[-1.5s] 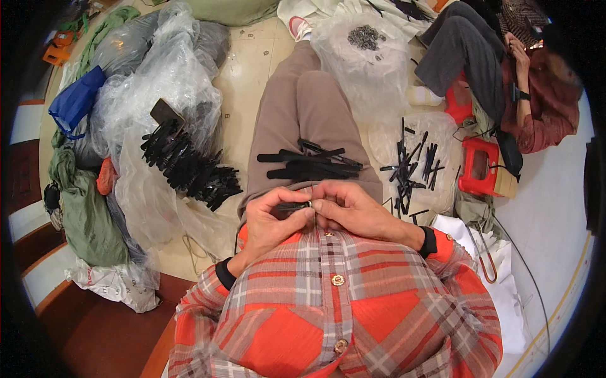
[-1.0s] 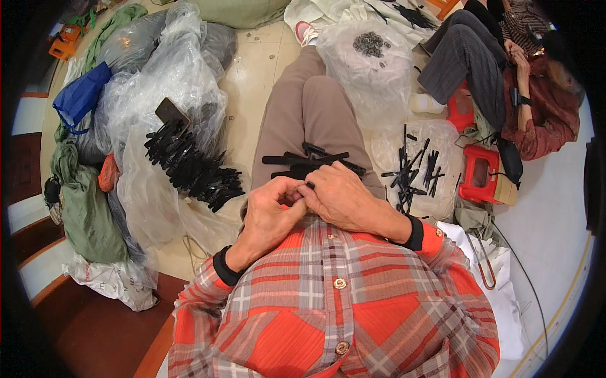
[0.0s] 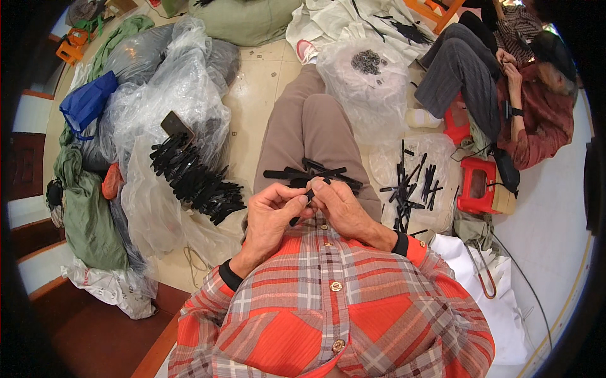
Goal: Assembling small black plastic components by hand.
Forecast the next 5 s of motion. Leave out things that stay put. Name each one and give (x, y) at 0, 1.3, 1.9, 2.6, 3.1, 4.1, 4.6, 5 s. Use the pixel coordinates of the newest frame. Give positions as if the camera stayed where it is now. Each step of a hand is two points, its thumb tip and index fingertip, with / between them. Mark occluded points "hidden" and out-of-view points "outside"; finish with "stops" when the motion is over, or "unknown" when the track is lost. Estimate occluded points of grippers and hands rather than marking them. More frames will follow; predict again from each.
black strap: (309, 197) hidden (302, 188) (296, 180) (293, 183) (295, 196) (300, 182) (304, 180)
left hand: (301, 198)/(304, 194) (302, 197)/(302, 192) (301, 183)/(305, 172) (300, 191)/(302, 172) (307, 194)/(303, 176) (314, 207)/(312, 189) (315, 201)/(315, 174) (294, 172)/(299, 170)
right hand: (317, 181)/(320, 203) (307, 199)/(313, 196) (312, 196)/(315, 177) (311, 185)/(309, 179) (315, 189)/(301, 171) (314, 195)/(318, 185) (312, 185)/(314, 184) (316, 184)/(312, 181)

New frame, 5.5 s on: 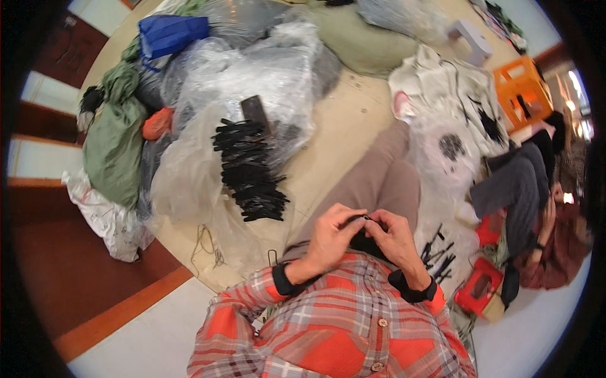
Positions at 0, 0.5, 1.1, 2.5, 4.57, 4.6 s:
black strap: (356, 218) (229, 134) hidden hidden hidden hidden
black strap: (353, 221) (353, 221) (353, 221) (355, 220) (366, 271) (365, 276)
small metal buckle: hidden hidden hidden (334, 184) (377, 278) (376, 283)
left hand: (360, 220)/(362, 212) (235, 141)/(231, 136) (240, 164)/(238, 162) (331, 192)/(336, 177) (370, 284)/(376, 271) (369, 289)/(375, 275)
right hand: (368, 222)/(368, 221) (419, 203)/(414, 206) (447, 170)/(449, 170) (360, 224)/(363, 216) (385, 282)/(380, 288) (384, 285)/(379, 292)

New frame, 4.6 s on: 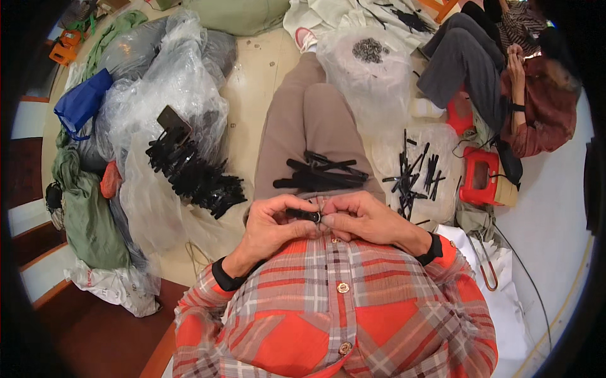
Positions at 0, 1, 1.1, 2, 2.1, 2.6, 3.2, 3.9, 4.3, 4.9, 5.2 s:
black strap: (303, 215) (300, 225) (300, 203) (322, 189) (323, 187) (320, 179) (319, 180) (317, 182) (318, 183) (310, 182) (307, 182)
small metal buckle: (318, 217) (319, 225) (308, 205) (312, 204) (313, 202) (315, 192) (317, 192) (317, 192) (315, 192) hidden hidden
left hand: (313, 227)/(314, 210) (316, 232)/(316, 221) (311, 214)/(309, 204) (315, 209)/(316, 198) (317, 208)/(319, 193) (308, 193)/(317, 180) (310, 191)/(315, 185) (310, 193)/(312, 184) (308, 194)/(310, 186) (304, 186)/(305, 179) (299, 185)/(303, 177)
right hand: (328, 216)/(328, 227) (324, 219)/(327, 225) (326, 203)/(330, 196) (324, 194)/(325, 207) (330, 187)/(325, 206) (333, 179)/(330, 194) (327, 184)/(328, 196) (327, 193)/(324, 190) (325, 195)/(319, 194) (315, 213)/(318, 200) (324, 184)/(325, 177)

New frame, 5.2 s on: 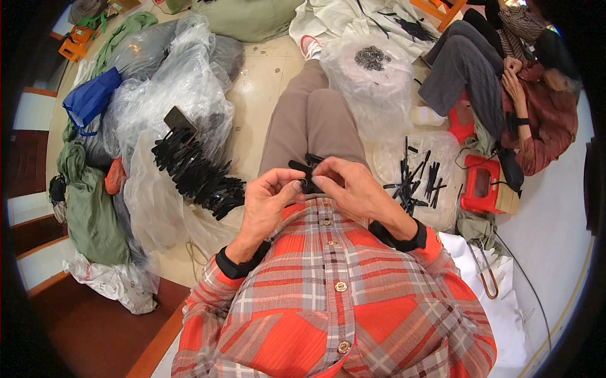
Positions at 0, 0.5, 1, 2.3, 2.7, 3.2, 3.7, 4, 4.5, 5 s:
black strap: (307, 184) (299, 197) (299, 202) (316, 220) (301, 205) (303, 203) (307, 206) (314, 187) (321, 186) (321, 183)
small metal buckle: hidden hidden hidden (310, 219) (311, 210) (312, 198) (318, 202) (314, 186) stops
left hand: (297, 182)/(301, 175) (306, 194)/(310, 187) (308, 207)/(307, 186) (305, 218)/(302, 219) (307, 204)/(308, 194) (309, 208)/(309, 191) (314, 211)/(318, 196) (310, 196)/(307, 180) (317, 196)/(311, 184) (316, 188)/(321, 179)
right hand: (321, 181)/(322, 176) (308, 191)/(307, 189) (311, 202)/(315, 185) (319, 225)/(318, 220) (314, 199)/(317, 208) (324, 200)/(319, 194) (330, 198)/(331, 186) (325, 189)/(331, 179) (330, 171)/(329, 194) (321, 183)/(322, 183)

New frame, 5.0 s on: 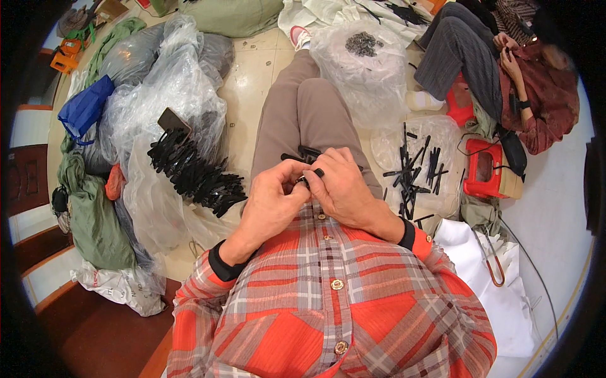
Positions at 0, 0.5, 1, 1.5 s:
black strap: (311, 176) (312, 178) (291, 189) (297, 167)
left hand: (306, 181)/(310, 171) (303, 190)/(307, 173) (306, 198)/(305, 175) (308, 179)/(304, 166)
right hand: (309, 175)/(312, 175) (317, 172)/(321, 181) (314, 194)/(314, 187) (316, 171)/(320, 165)

